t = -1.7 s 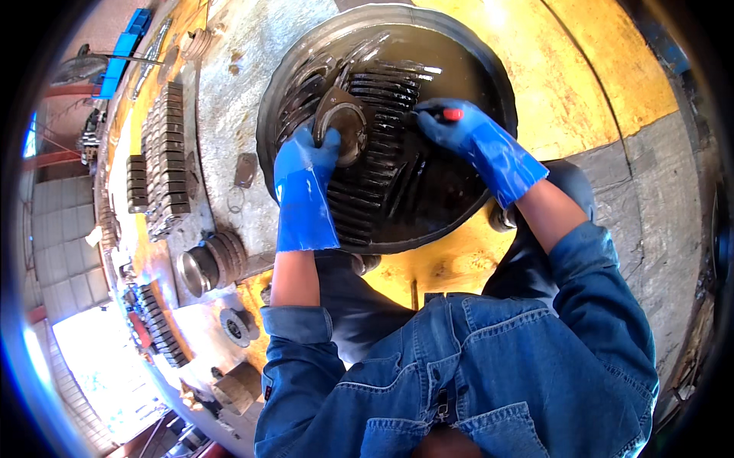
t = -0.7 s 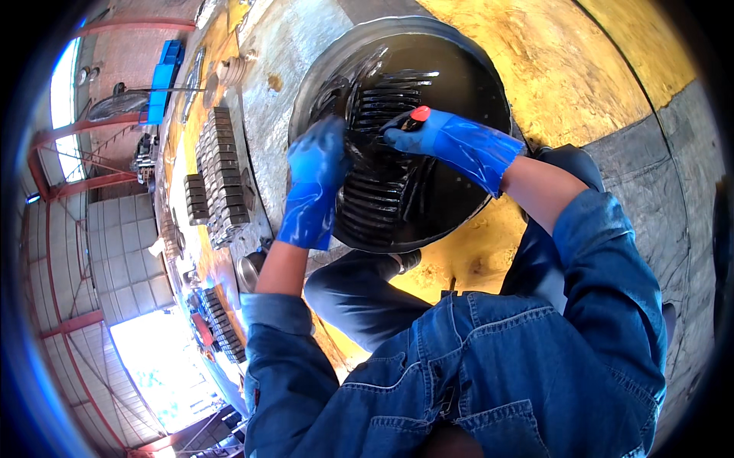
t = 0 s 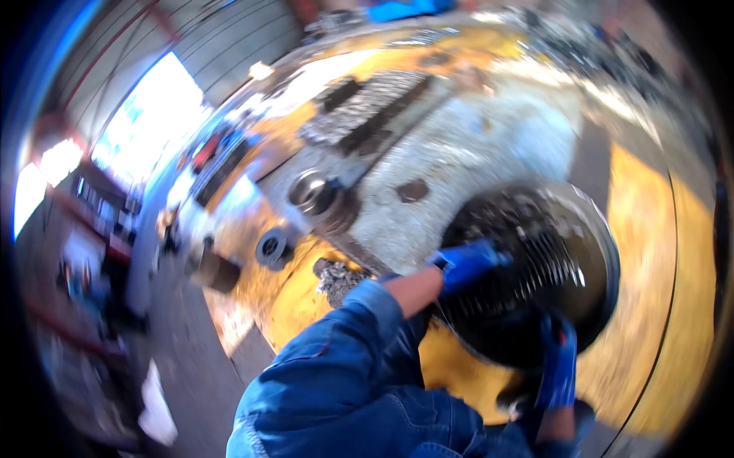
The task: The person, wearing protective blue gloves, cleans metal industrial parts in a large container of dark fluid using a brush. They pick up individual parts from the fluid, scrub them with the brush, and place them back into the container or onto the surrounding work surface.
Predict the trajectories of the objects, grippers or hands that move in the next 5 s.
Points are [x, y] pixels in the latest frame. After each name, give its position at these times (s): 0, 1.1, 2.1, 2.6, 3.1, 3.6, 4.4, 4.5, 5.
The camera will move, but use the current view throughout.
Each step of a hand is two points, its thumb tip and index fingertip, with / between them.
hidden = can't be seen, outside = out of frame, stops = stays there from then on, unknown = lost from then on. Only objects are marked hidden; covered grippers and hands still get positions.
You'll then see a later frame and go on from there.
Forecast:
dark oily metal plate: [505, 243] [489, 244] [510, 232] [519, 235] [516, 242] [509, 246] [520, 241] stops
left hand: [510, 258]/[508, 248] [494, 234]/[493, 239] [511, 253]/[507, 248] [514, 254]/[512, 250] [510, 258]/[507, 255] [501, 261]/[495, 260] [511, 264]/[508, 260] stops
right hand: [545, 320]/[546, 310] [545, 335]/[550, 329] unknown

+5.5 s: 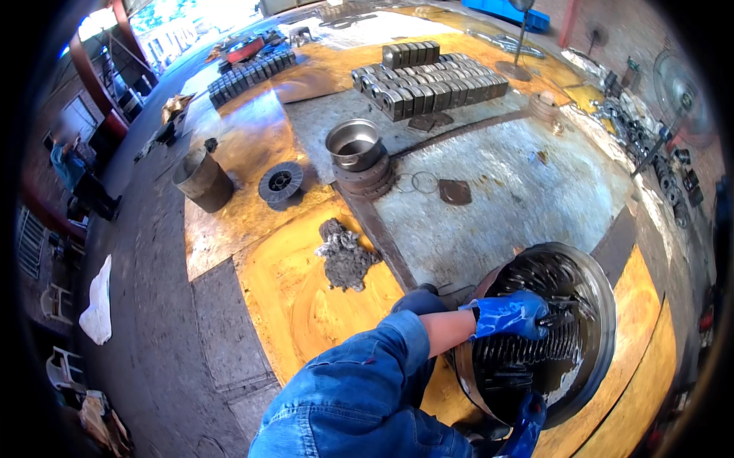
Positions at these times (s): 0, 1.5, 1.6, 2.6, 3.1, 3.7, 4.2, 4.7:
red-handled brush: hidden [527, 402] [525, 399] [527, 391] [538, 380] [555, 372] stops
dark oily metal plate: [556, 315] [527, 316] [517, 302] [542, 323] hidden hidden hidden hidden
left hand: [540, 330]/[536, 324] [530, 302]/[531, 303] [512, 285]/[519, 284] [556, 309]/[557, 315] [534, 336]/[529, 333] [516, 371]/[529, 362] [508, 354]/[513, 348] [507, 371]/[508, 365]
right hand: [529, 393]/[529, 393] [524, 394]/[528, 392] [522, 391]/[526, 388] [526, 385]/[529, 382] [541, 378]/[542, 379] [554, 375]/[552, 374] stops

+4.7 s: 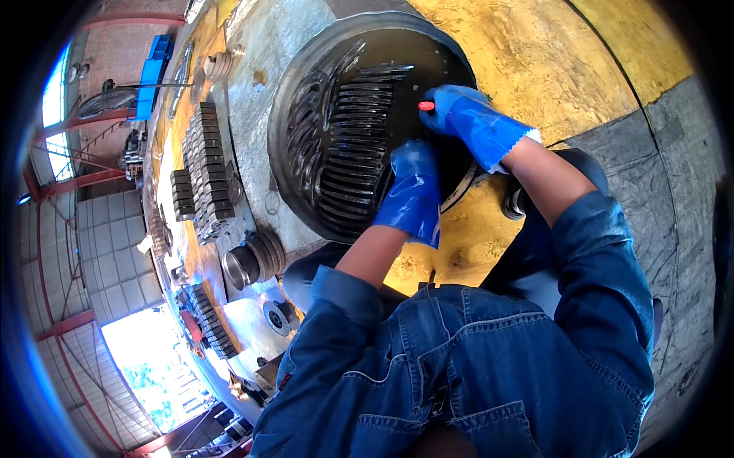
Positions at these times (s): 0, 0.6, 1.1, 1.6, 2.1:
red-handled brush: [427, 110] [420, 122] [420, 115] [413, 99] [329, 109]
dark oily metal plate: hidden [415, 158] [329, 136] [324, 144] [337, 149]
left hand: [428, 157]/[424, 153] [419, 179]/[414, 170] [322, 137]/[324, 135] [317, 153]/[324, 144] [329, 156]/[326, 140]
right hand: [427, 114]/[431, 109] [427, 127]/[432, 119] [423, 118]/[429, 115] [396, 116]/[401, 112] [319, 115]/[323, 115]

